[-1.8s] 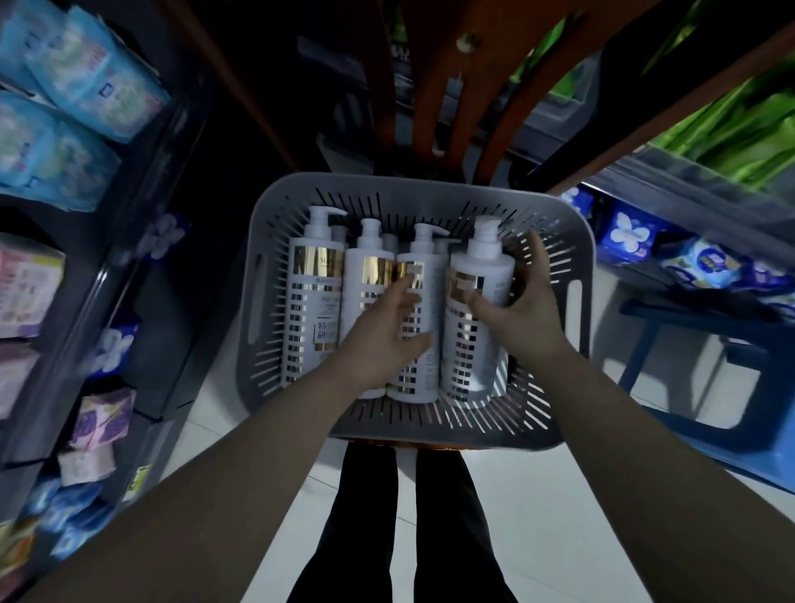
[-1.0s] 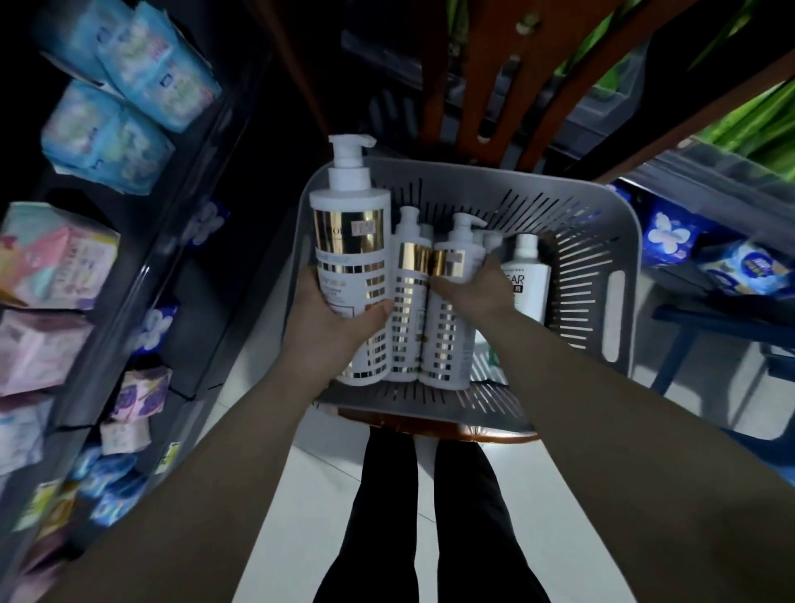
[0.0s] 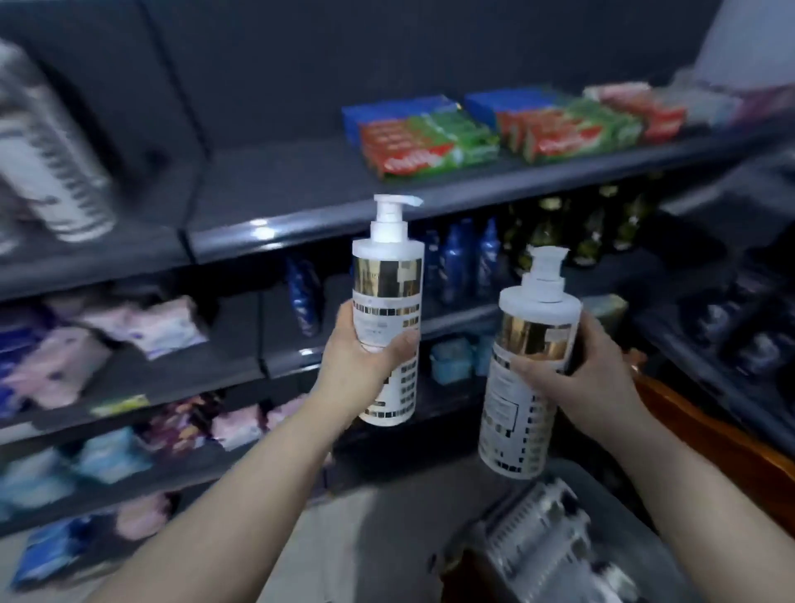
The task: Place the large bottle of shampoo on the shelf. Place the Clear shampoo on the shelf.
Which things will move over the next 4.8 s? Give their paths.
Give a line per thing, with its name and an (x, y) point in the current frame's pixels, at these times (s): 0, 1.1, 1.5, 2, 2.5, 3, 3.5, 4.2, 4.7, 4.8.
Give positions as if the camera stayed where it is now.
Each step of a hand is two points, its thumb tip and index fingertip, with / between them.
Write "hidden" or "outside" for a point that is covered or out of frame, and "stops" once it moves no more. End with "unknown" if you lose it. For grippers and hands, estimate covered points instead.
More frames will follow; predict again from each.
white and gold pump bottle: (386, 321) (100, 130) (114, 132) (122, 132) (173, 109) (144, 102) (146, 100) (146, 100) hidden hidden
white and gold pump bottle: (527, 373) (204, 100) (161, 103) (71, 87) (108, 130) (108, 130) (108, 130) (108, 130) hidden hidden
left hand: (417, 334)/(385, 304) (142, 139)/(80, 118) (153, 147)/(88, 123) (160, 145)/(92, 123) (191, 147)/(125, 119) (177, 162)/(116, 131) (198, 153)/(153, 111) (353, 248)/(341, 194) (530, 403)/(531, 355) (553, 437)/(553, 388)
right hand: (516, 364)/(540, 302) (172, 78)/(178, 27) (123, 87)/(126, 43) (95, 53)/(93, 54) (153, 95)/(149, 52) (137, 102)/(136, 69) (205, 120)/(199, 75) (384, 239)/(404, 193) (618, 442)/(645, 402) (657, 490)/(682, 449)

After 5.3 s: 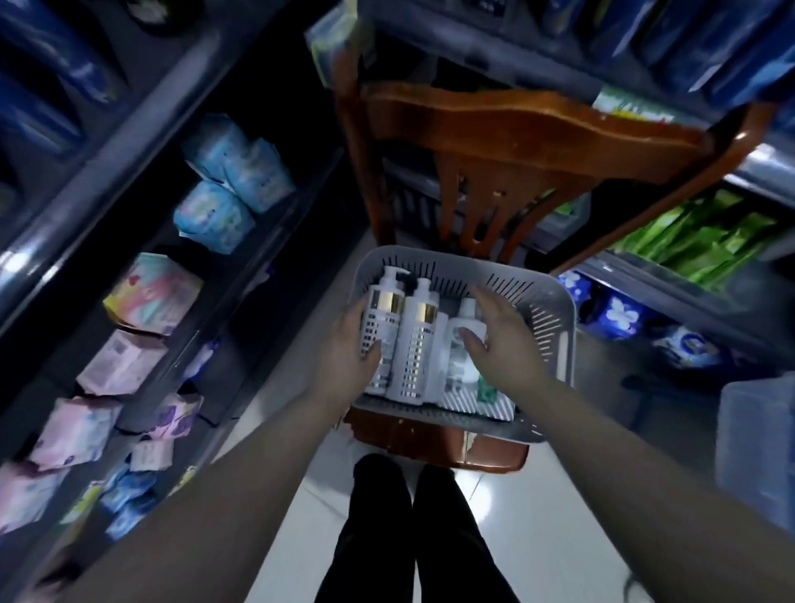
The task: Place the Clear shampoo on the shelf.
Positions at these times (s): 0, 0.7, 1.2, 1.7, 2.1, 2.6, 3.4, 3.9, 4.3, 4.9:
white and gold pump bottle: (415, 344) (417, 346) (435, 341) (408, 330) (324, 321) (305, 337) outside hidden hidden hidden
white and gold pump bottle: (381, 329) (381, 329) (381, 329) (381, 329) (382, 333) (395, 320) hidden hidden hidden hidden
left hand: (382, 333)/(377, 294) (372, 337)/(370, 303) (440, 360)/(423, 308) (418, 316)/(410, 291) (325, 300)/(322, 285) (301, 320)/(300, 300) outside unknown
right hand: (463, 327)/(473, 284) (407, 306)/(435, 294) (435, 316)/(445, 306) (410, 262)/(410, 269) (370, 303)/(403, 285) (373, 302)/(394, 288) unknown

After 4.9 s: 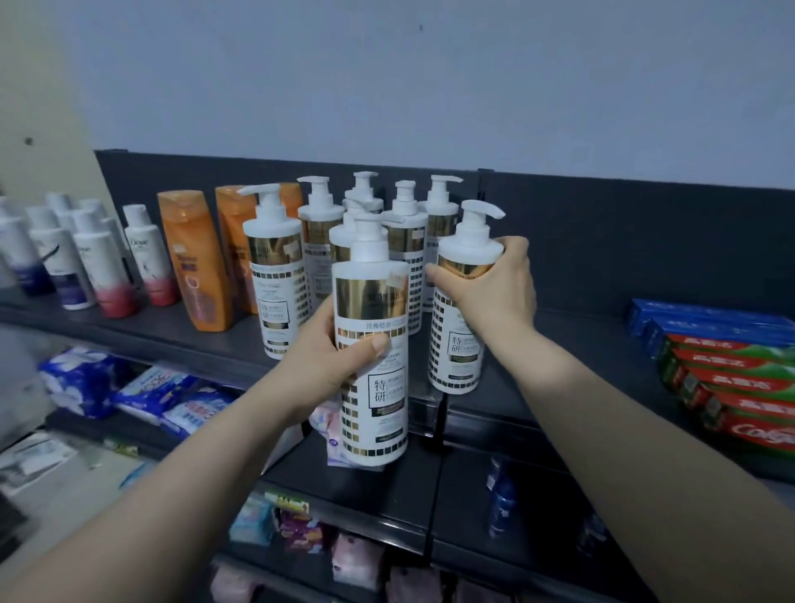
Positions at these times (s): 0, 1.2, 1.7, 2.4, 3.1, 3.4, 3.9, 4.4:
white and gold pump bottle: (371, 351) (559, 339) (542, 286) (508, 281) stops
white and gold pump bottle: (463, 308) (477, 284) (470, 298) (470, 299) (475, 345) stops
left hand: (393, 336)/(382, 296) (532, 345)/(503, 293) (486, 329)/(450, 286) (482, 351)/(458, 299) outside/(663, 519) outside outside outside
right hand: (426, 265)/(490, 246) (546, 291)/(553, 252) (525, 254)/(553, 230) (527, 281)/(549, 248) outside outside unknown

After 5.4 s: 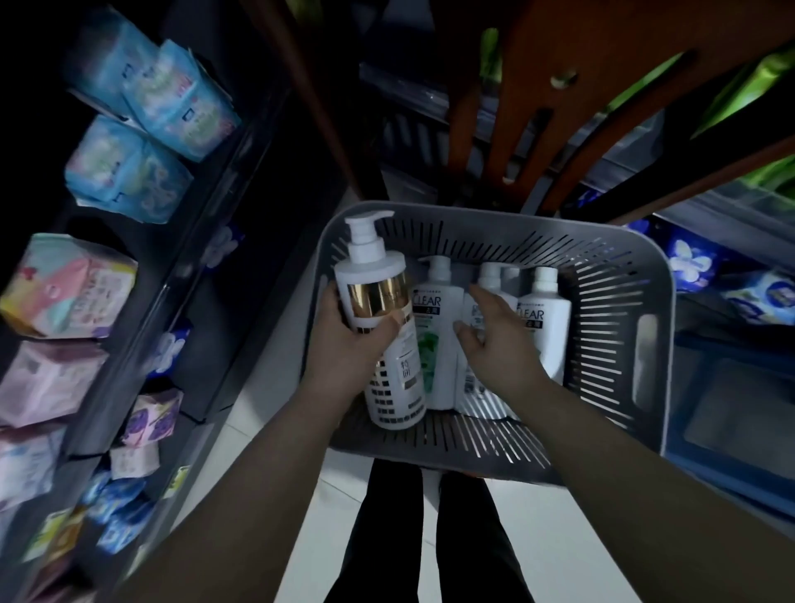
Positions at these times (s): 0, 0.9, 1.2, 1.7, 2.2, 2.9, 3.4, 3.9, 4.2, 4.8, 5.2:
white and gold pump bottle: (383, 333) (532, 317) (539, 333) (576, 327) hidden hidden hidden hidden hidden hidden hidden
white and green Clear shampoo bottle: (435, 338) (435, 341) (433, 339) (413, 315) hidden hidden hidden hidden hidden hidden hidden
left hand: (398, 314)/(369, 280) (454, 325)/(415, 302) (463, 326)/(416, 304) (428, 300)/(378, 273) unknown
right hand: (456, 319)/(468, 282) (501, 367)/(531, 305) (507, 380)/(538, 321) (523, 393)/(571, 322) unknown

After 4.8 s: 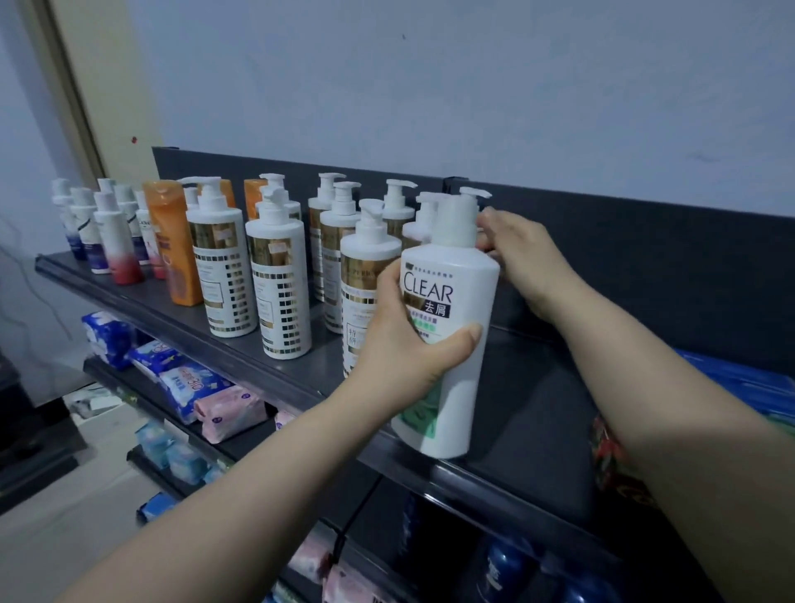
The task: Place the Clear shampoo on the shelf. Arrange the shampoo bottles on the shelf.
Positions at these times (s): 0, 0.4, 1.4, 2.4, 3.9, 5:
white and green Clear shampoo bottle: (441, 342) (459, 341) (403, 348) stops
left hand: (476, 333)/(419, 260) (502, 346)/(443, 274) (409, 513)/(420, 412) outside outside outside
right hand: (480, 208)/(460, 223) (460, 294)/(460, 260) (488, 514)/(551, 456) unknown

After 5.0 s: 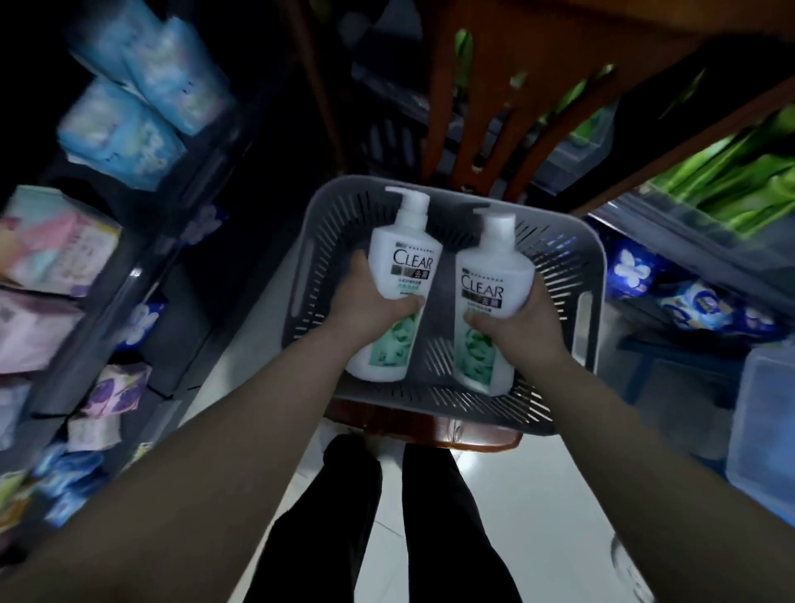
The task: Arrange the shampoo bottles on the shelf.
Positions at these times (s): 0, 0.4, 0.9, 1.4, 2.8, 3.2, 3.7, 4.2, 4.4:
white and green Clear shampoo bottle: (395, 298) outside hidden hidden hidden hidden hidden hidden hidden
white and green Clear shampoo bottle: (489, 313) (331, 227) hidden hidden hidden hidden hidden hidden hidden
left hand: (420, 300)/(385, 265) (67, 227)/outside unknown
right hand: (465, 318)/(501, 281) (278, 244)/(333, 73) unknown

